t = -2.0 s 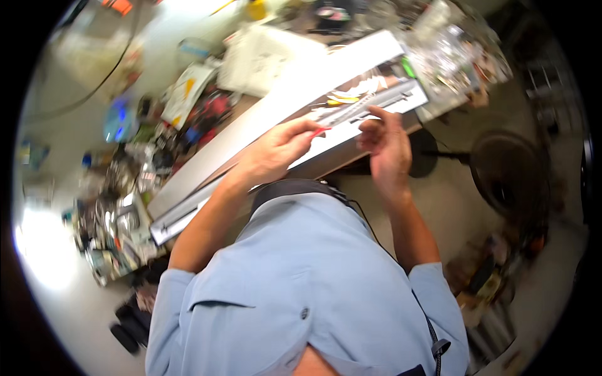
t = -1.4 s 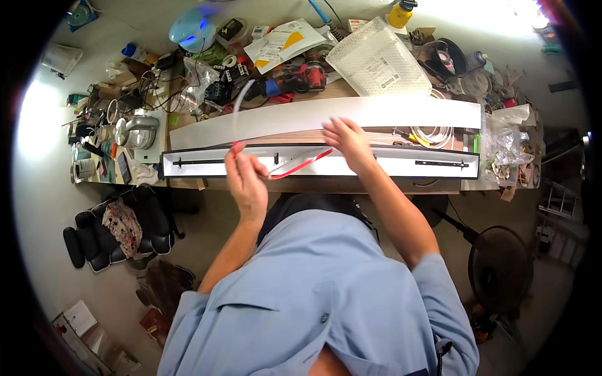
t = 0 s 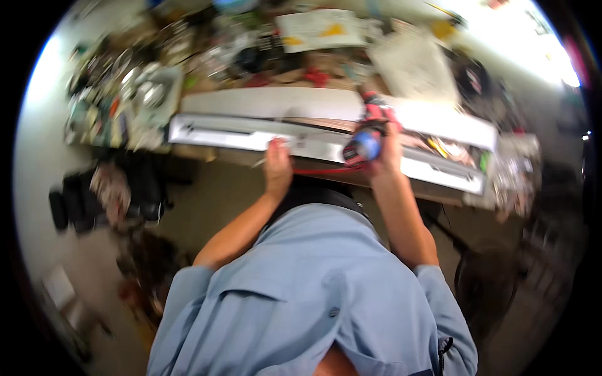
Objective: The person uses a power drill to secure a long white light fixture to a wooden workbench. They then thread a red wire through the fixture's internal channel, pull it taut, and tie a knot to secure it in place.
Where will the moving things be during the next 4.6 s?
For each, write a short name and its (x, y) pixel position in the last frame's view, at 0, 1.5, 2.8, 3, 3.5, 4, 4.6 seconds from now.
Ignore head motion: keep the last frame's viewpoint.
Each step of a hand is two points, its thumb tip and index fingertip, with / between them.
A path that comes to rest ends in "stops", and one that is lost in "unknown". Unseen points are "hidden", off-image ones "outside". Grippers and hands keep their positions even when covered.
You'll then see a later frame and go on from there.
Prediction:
red and black cordless drill: (373, 127) (508, 196) (504, 184) (503, 183) (503, 183) (503, 181) (513, 187)
long white light fixture housing with black rim: (325, 146) (404, 157) (398, 156) stops
white LED strip with red backing: (278, 141) (372, 144) (373, 146) stops
left hand: (281, 145)/(286, 144) (371, 147)/(371, 139) stops
right hand: (387, 114)/(369, 114) (481, 198)/(479, 200) (487, 190)/(485, 192) (486, 190)/(486, 195) (485, 190)/(485, 191) (485, 190)/(485, 192) (494, 197)/(498, 190)

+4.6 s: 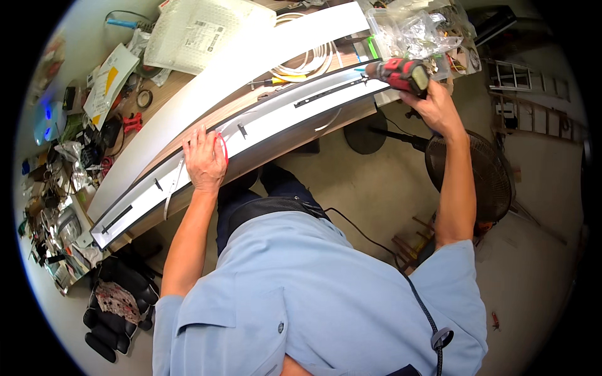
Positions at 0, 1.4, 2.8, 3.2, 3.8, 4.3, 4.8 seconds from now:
red and black cordless drill: (401, 75) (95, 223) (92, 231) (91, 236) (97, 239) (78, 252) (151, 94)
long white light fixture housing with black rim: (252, 124) (142, 204) stops
white LED strip with red backing: (219, 135) (136, 238) (133, 232) (133, 233) (133, 233) (130, 239) (133, 271)
left hand: (218, 141)/(213, 131) (136, 226)/(132, 230) (139, 226)/(138, 226) (139, 227)/(137, 228) (139, 226)/(137, 227) (138, 231)/(134, 228) (134, 269)/(136, 262)
right hand: (404, 94)/(406, 81) (101, 235)/(104, 218) (97, 241)/(96, 227) (97, 245)/(91, 225) (103, 244)/(94, 228) (89, 259)/(88, 239) (153, 76)/(146, 84)

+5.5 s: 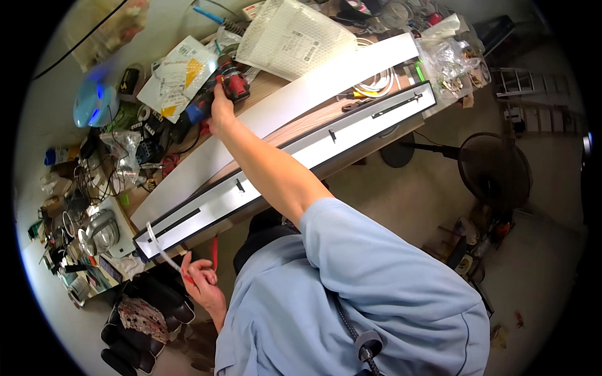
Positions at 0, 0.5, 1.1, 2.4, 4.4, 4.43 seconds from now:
long white light fixture housing with black rim: (293, 155) (278, 151) (270, 140) (297, 163) (295, 137) (297, 137)
white LED strip with red backing: (179, 269) (297, 146) (322, 133) (332, 141) (324, 123) (324, 122)
long white diffuser panel: (273, 113) (273, 113) (273, 113) (293, 88) (372, 77) (372, 77)
small wooden block: hidden hidden hidden (380, 72) (382, 126) (385, 125)
left hand: (190, 267)/(190, 253) (304, 174)/(296, 152) (321, 160)/(317, 120) (325, 169)/(323, 128) (322, 158)/(318, 118) (323, 158)/(318, 118)
right hand: (217, 85)/(208, 90) (371, 141)/(365, 144) (405, 128)/(401, 130) (365, 65)/(379, 73) (405, 102)/(397, 90) (406, 101)/(399, 89)

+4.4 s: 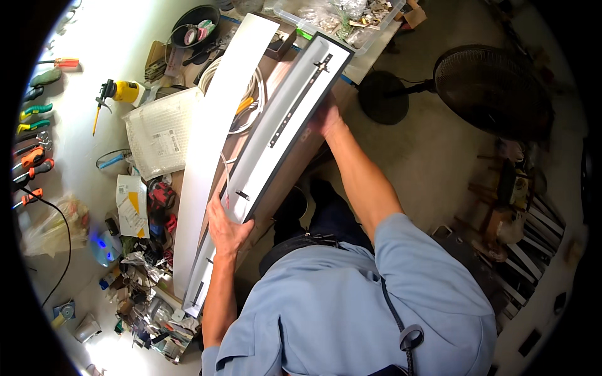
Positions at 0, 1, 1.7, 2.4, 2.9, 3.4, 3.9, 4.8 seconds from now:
long white light fixture housing with black rim: (252, 179) (254, 184) (252, 182) (254, 195) (234, 213) stops
white LED strip with red backing: (228, 188) (231, 197) (229, 191) (223, 196) (217, 219) (217, 265) (217, 277) (222, 250)
long white diffuser panel: (209, 136) (209, 136) (217, 152) (210, 187) stops
small wooden block: (307, 133) (340, 109) (341, 107) (347, 105) (341, 115) stops
left hand: (247, 219)/(216, 192) (246, 224)/(218, 198) (246, 222)/(218, 196) (235, 211)/(217, 196) (217, 235)/(214, 223) (218, 271)/(216, 251) (187, 266)/(186, 256) (205, 250)/(204, 245)
right hand: (321, 83)/(302, 77) (331, 89)/(327, 100) (344, 99)/(335, 100) (352, 93)/(353, 97) (273, 161)/(269, 143) (215, 269)/(207, 259) (216, 286)/(207, 272) (341, 322)/(280, 246)

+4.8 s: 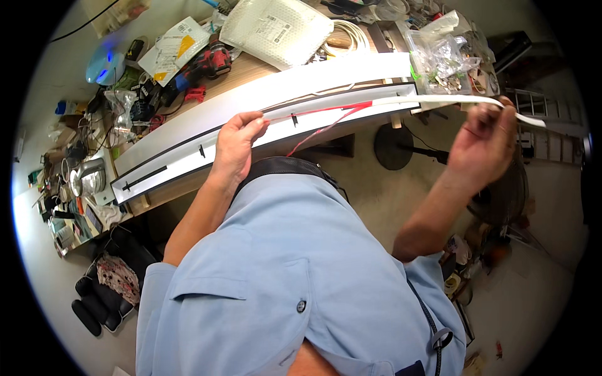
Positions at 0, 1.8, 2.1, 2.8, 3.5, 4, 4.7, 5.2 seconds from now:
white LED strip with red backing: (376, 102) hidden hidden (324, 142) (300, 109) (290, 113) (287, 115) (282, 104)
left hand: (259, 120)/(260, 116) (209, 223)/(204, 222) (294, 208)/(265, 173) (212, 205)/(218, 202) (138, 165)/(139, 166) (155, 163)/(154, 163) (160, 155)/(160, 154) (146, 156)/(145, 154)

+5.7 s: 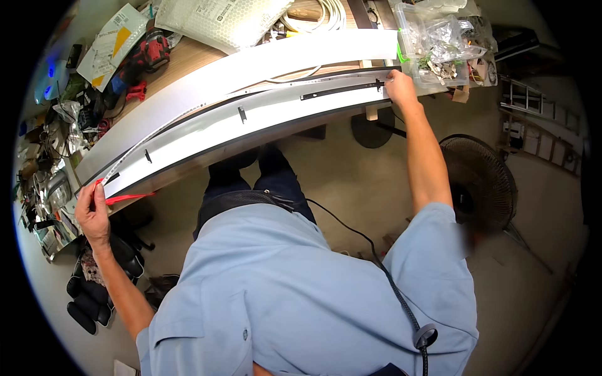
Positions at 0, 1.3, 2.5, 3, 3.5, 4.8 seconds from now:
white LED strip with red backing: (226, 98) (229, 114) (228, 117) (229, 115) (232, 110) (236, 110)
left hand: (99, 187)/(98, 183) (103, 197)/(103, 193) (113, 187)/(112, 183) (119, 177)/(117, 176) (126, 162)/(124, 164) (140, 155)/(139, 156)
right hand: (391, 81)/(390, 76) (396, 78)/(395, 77) (395, 77)/(394, 79) (395, 77)/(396, 81) (393, 78)/(395, 81) (379, 75)/(396, 78)

